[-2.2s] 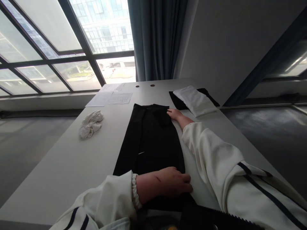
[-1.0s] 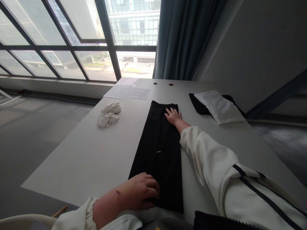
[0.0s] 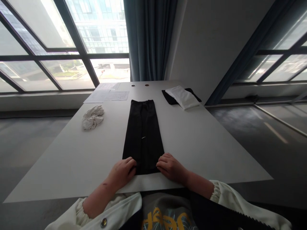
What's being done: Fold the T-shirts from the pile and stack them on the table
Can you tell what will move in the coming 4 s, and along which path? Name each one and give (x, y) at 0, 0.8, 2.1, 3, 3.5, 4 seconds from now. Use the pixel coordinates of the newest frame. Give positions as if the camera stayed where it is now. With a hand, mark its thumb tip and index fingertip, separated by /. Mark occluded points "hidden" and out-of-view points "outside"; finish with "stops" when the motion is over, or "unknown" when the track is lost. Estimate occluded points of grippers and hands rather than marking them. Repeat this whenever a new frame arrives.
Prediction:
black garment with white logo: (143, 132) (144, 133) (144, 133) (148, 136) (149, 138) (149, 138)
left hand: (132, 169)/(135, 168) (124, 174)/(134, 168) (123, 168)/(133, 165) (133, 145)/(133, 147) (130, 162)/(132, 145) (131, 159)/(131, 152)
right hand: (158, 168)/(157, 170) (169, 162)/(159, 160) (168, 162)/(160, 162) (165, 142)/(164, 142) (169, 157)/(164, 149) (168, 152)/(164, 146)

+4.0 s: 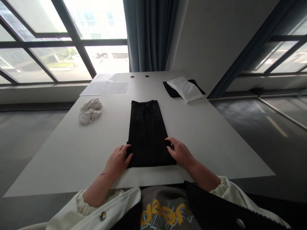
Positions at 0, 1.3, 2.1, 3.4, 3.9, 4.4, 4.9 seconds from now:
black garment with white logo: (149, 133) (148, 130) (149, 135) (149, 131) (150, 140) stops
left hand: (130, 154)/(131, 147) (142, 148)/(145, 142) (137, 129)/(137, 122) (133, 104)/(128, 97) (133, 129)/(137, 129) (132, 130)/(137, 129) (128, 121)/(131, 117)
right hand: (169, 147)/(165, 141) (153, 153)/(149, 143) (161, 127)/(160, 121) (160, 105)/(163, 96) (166, 126)/(161, 126) (167, 126)/(162, 126) (167, 118)/(162, 114)

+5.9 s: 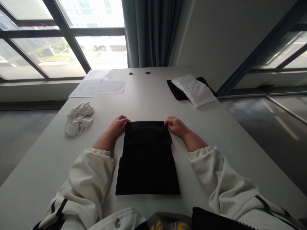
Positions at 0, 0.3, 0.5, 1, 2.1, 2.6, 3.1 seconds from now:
left hand: (125, 124)/(130, 123) (134, 124)/(139, 121) (143, 130)/(145, 122) (139, 125)/(139, 118) (125, 137)/(127, 127) (131, 185)/(137, 166) (119, 178)/(134, 167)
right hand: (169, 125)/(165, 127) (165, 123)/(159, 121) (151, 131)/(149, 121) (150, 128)/(149, 120) (166, 140)/(162, 130) (167, 185)/(158, 170) (174, 174)/(163, 168)

